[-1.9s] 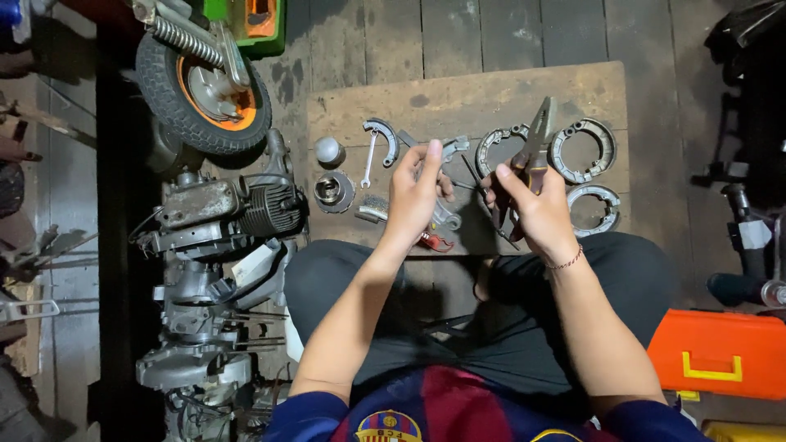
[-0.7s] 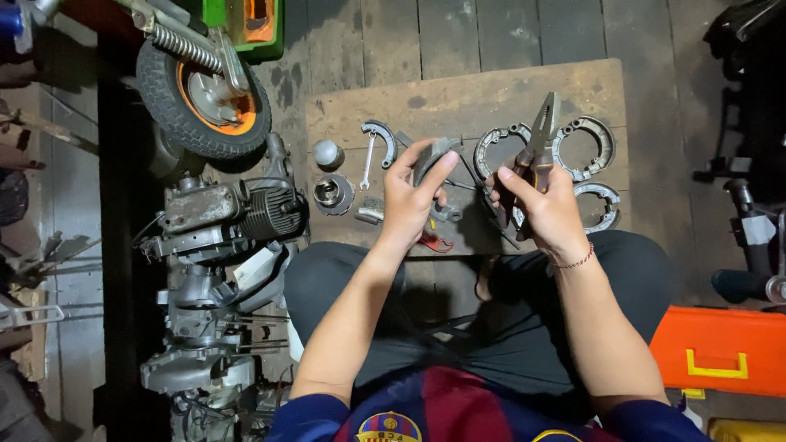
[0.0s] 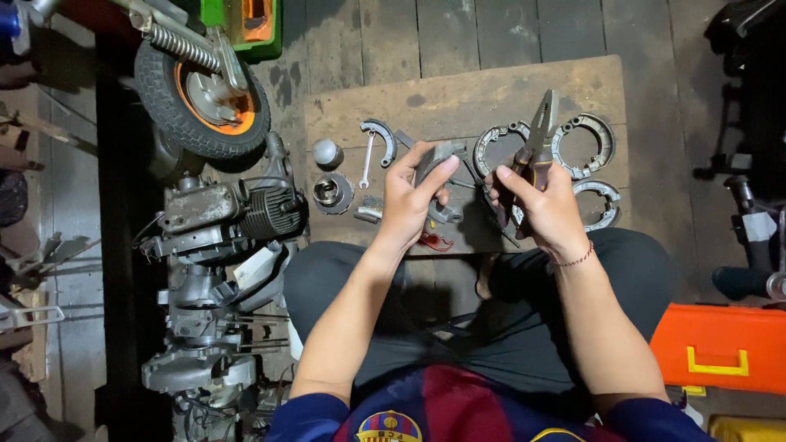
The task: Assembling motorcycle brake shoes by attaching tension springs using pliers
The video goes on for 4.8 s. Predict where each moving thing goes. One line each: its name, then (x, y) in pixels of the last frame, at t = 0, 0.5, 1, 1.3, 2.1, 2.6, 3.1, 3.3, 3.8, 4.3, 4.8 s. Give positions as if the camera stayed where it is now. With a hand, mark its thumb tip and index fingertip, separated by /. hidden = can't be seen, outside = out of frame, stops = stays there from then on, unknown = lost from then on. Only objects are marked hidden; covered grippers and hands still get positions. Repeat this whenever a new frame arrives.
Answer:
brown-handled combination pliers: (533, 155) (602, 134) (609, 106) (583, 77) (603, 55) (614, 112) (469, 220) (466, 214) (461, 210) (450, 221) (450, 221)
small curved brake shoe: (432, 172) (414, 144) (429, 137) (429, 131) (422, 120) (410, 118) stops
left hand: (455, 162)/(450, 150) (426, 137)/(416, 132) (448, 144)/(447, 131) (446, 143)/(447, 137) (437, 124)/(440, 116) (487, 198)/(493, 185) (406, 184)/(398, 174) (390, 166)/(380, 158) (388, 169)/(376, 161) (325, 152)/(314, 145) (305, 160)/(292, 153)
right hand: (503, 164)/(506, 167) (588, 135)/(576, 139) (575, 131)/(562, 146) (565, 134)/(557, 147) (572, 127)/(554, 146) (557, 142)/(551, 146) (450, 232)/(463, 218) (449, 230)/(463, 210) (441, 222)/(458, 207) (520, 195)/(525, 190) (442, 219)/(449, 221)

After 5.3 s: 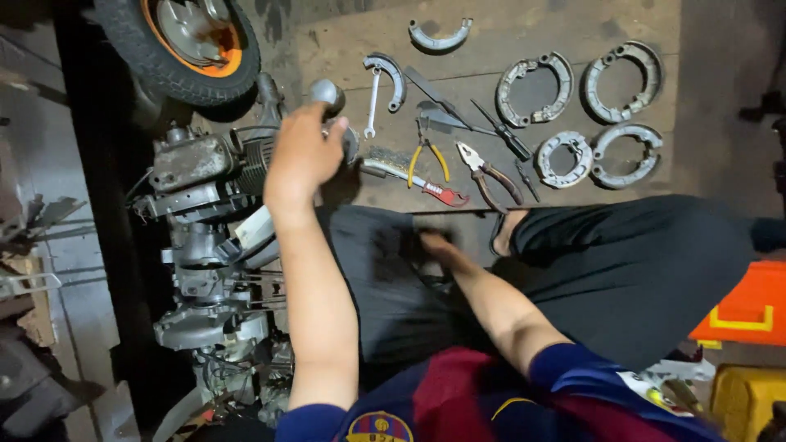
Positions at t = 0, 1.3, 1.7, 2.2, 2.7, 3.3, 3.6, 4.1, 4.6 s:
large brake shoe with dark lining: (392, 72) (409, 25) (489, 59) (508, 101) (522, 106) (514, 115) (513, 119) (478, 125) (408, 83)
left hand: (347, 122)/(331, 111) (390, 33)/(419, 25) (475, 119)/(474, 63) (476, 157)/(490, 111) (491, 167)/(499, 117) (490, 177)/(501, 124) (489, 165)/(498, 131) (453, 103)/(497, 106) (411, 84)/(420, 77)
right hand: (428, 236)/(426, 240) (431, 235)/(445, 242) (546, 64)/(535, 28) (533, 101)/(546, 28) (533, 107)/(550, 34) (538, 112)/(551, 36) (536, 115)/(544, 44) (510, 108)/(517, 46) (471, 149)/(461, 137)

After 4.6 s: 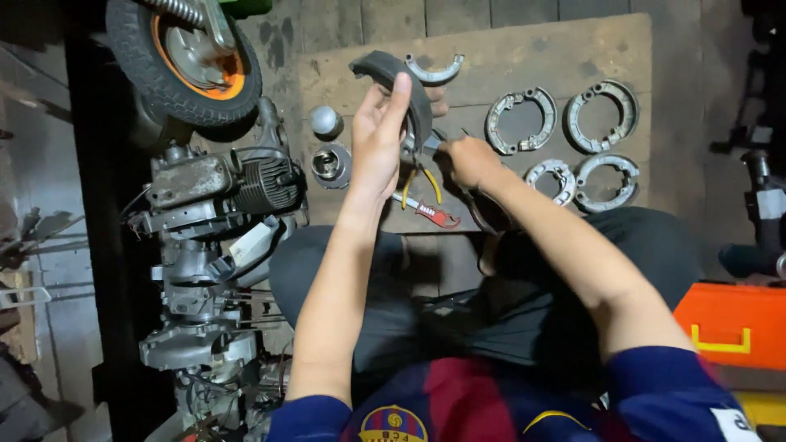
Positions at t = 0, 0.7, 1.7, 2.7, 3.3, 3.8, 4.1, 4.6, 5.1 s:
large brake shoe with dark lining: (407, 86) (411, 112) (386, 105) (392, 106) (438, 142) (452, 162) (454, 163) (437, 138) (433, 137)
dark flat scraper blade: (432, 142) hidden (470, 116) (482, 134) (506, 114) (500, 128) (523, 102) (497, 122) (491, 129)
left hand: (408, 91)/(416, 88) (427, 89)/(413, 130) (385, 88)/(393, 100) (392, 88)/(400, 95) (433, 110)/(431, 160) (449, 147)/(453, 166) (455, 158)/(455, 172) (452, 133)/(439, 149) (441, 132)/(430, 142)
right hand: (458, 167)/(449, 155) (466, 160)/(464, 149) (498, 153)/(499, 149) (512, 153)/(504, 145) (541, 136)/(536, 131) (539, 132)/(537, 134) (551, 118)/(548, 127) (524, 135)/(517, 132) (517, 146)/(517, 147)

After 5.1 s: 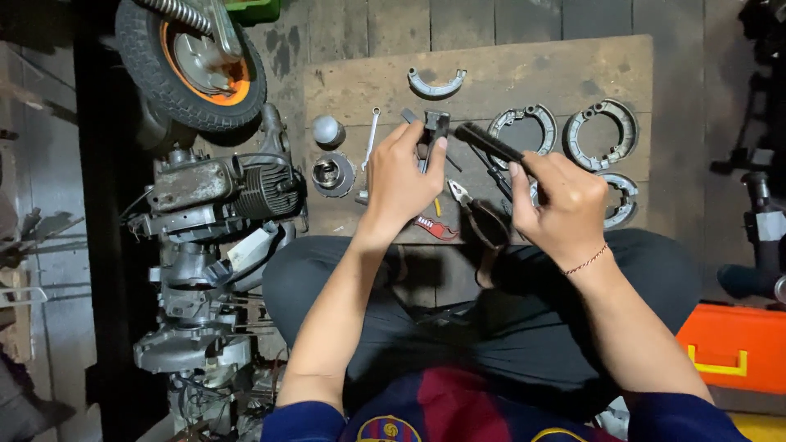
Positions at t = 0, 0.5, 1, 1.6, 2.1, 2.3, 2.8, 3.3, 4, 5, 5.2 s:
large brake shoe with dark lining: (434, 147) (447, 149) (445, 143) (455, 150) (453, 155) (441, 138) (412, 101) (386, 94) (382, 86) (395, 102) (398, 104)
dark flat scraper blade: (494, 145) (512, 132) (510, 139) (519, 151) (543, 120) (544, 112) (459, 172) (455, 166) (450, 179) stops
small thin metal file: (509, 220) (509, 220) (509, 220) (509, 220) (509, 220) (509, 220) (509, 220) (509, 220) (509, 220) (497, 182) (494, 168)
left hand: (442, 143)/(430, 152) (454, 153)/(439, 157) (447, 147)/(442, 150) (441, 175)/(442, 160) (437, 177)/(437, 165) (430, 159)/(427, 145) (403, 123)/(403, 113) (384, 113)/(380, 99) (384, 104)/(380, 92) (405, 110)/(403, 89) (407, 114)/(413, 94)
right hand: (518, 160)/(517, 160) (524, 154)/(524, 152) (529, 154)/(523, 139) (555, 159)/(527, 132) (580, 135)/(564, 107) (571, 160)/(558, 121) (484, 190)/(482, 170) (475, 201)/(475, 177) (458, 203)/(465, 196) (497, 180)/(506, 171) (500, 178)/(505, 160)

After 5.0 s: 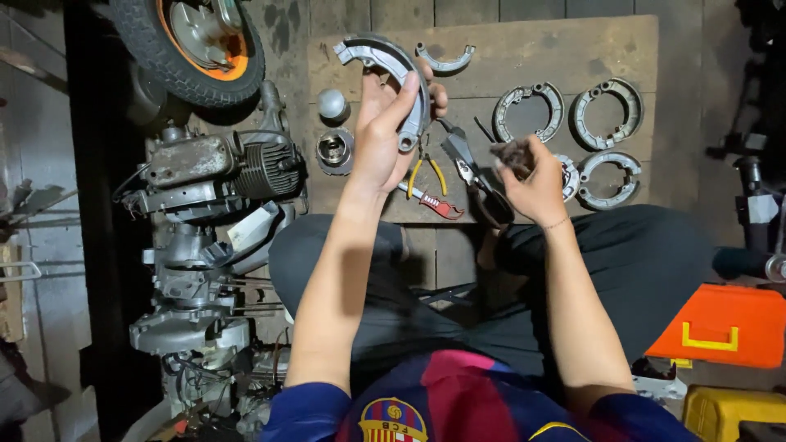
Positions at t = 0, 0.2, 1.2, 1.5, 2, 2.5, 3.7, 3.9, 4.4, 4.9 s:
large brake shoe with dark lining: (403, 74) (406, 75) (429, 96) (438, 104) stops
small thin metal file: (510, 152) (512, 131) (458, 167) (453, 168) (449, 178) (448, 186) (445, 189) (440, 193) (439, 192) (445, 188)
left hand: (413, 81)/(411, 60) (415, 86)/(421, 65) (444, 92)/(447, 76) (450, 99)/(457, 87) (456, 105)/(464, 96) (456, 103)/(463, 96) (449, 95)/(449, 97) (446, 97)/(447, 99) (449, 97)/(451, 98) (451, 103)/(457, 101)
right hand: (501, 161)/(511, 151) (505, 157)/(511, 138) (472, 178)/(465, 163) (473, 179)/(465, 163) (474, 191)/(464, 182) (465, 197)/(456, 189) (464, 186)/(454, 184) (462, 190)/(453, 190) (459, 194)/(450, 192) (462, 198)/(454, 193)

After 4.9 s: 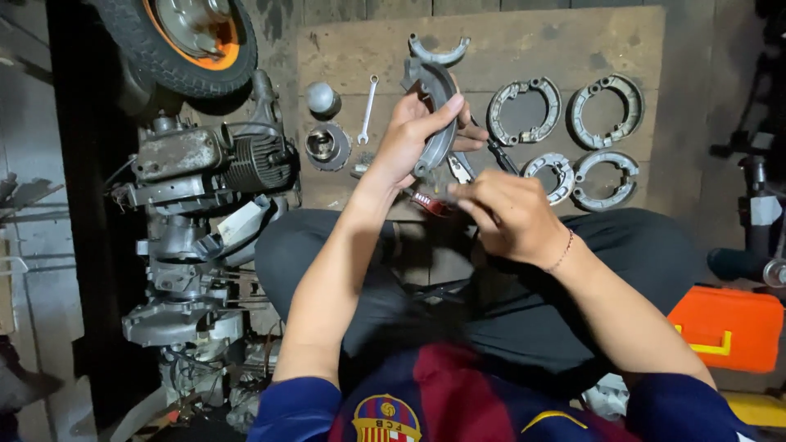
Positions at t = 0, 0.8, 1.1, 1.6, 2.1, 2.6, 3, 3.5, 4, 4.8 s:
large brake shoe with dark lining: (442, 108) (440, 107) (440, 108) (442, 109) (441, 109) (443, 109) (432, 99) (453, 114) (429, 100) (431, 106)
small thin metal file: (446, 192) (443, 190) (443, 202) (450, 188) (445, 190) (451, 184) (491, 168) (521, 118) (498, 165) (454, 194)
left hand: (454, 102)/(461, 100) (455, 96)/(454, 100) (453, 95)/(453, 98) (454, 97)/(454, 99) (454, 97)/(454, 102) (454, 98)/(455, 100) (443, 92)/(450, 90) (460, 102)/(470, 92) (425, 75)/(446, 93) (426, 77)/(451, 99)
right hand: (464, 200)/(456, 195) (459, 194)/(453, 191) (461, 195)/(453, 196) (471, 186)/(462, 186) (463, 190)/(456, 189) (467, 186)/(461, 186) (497, 171)/(490, 159) (527, 132)/(519, 117) (503, 168)/(493, 162) (464, 204)/(460, 198)

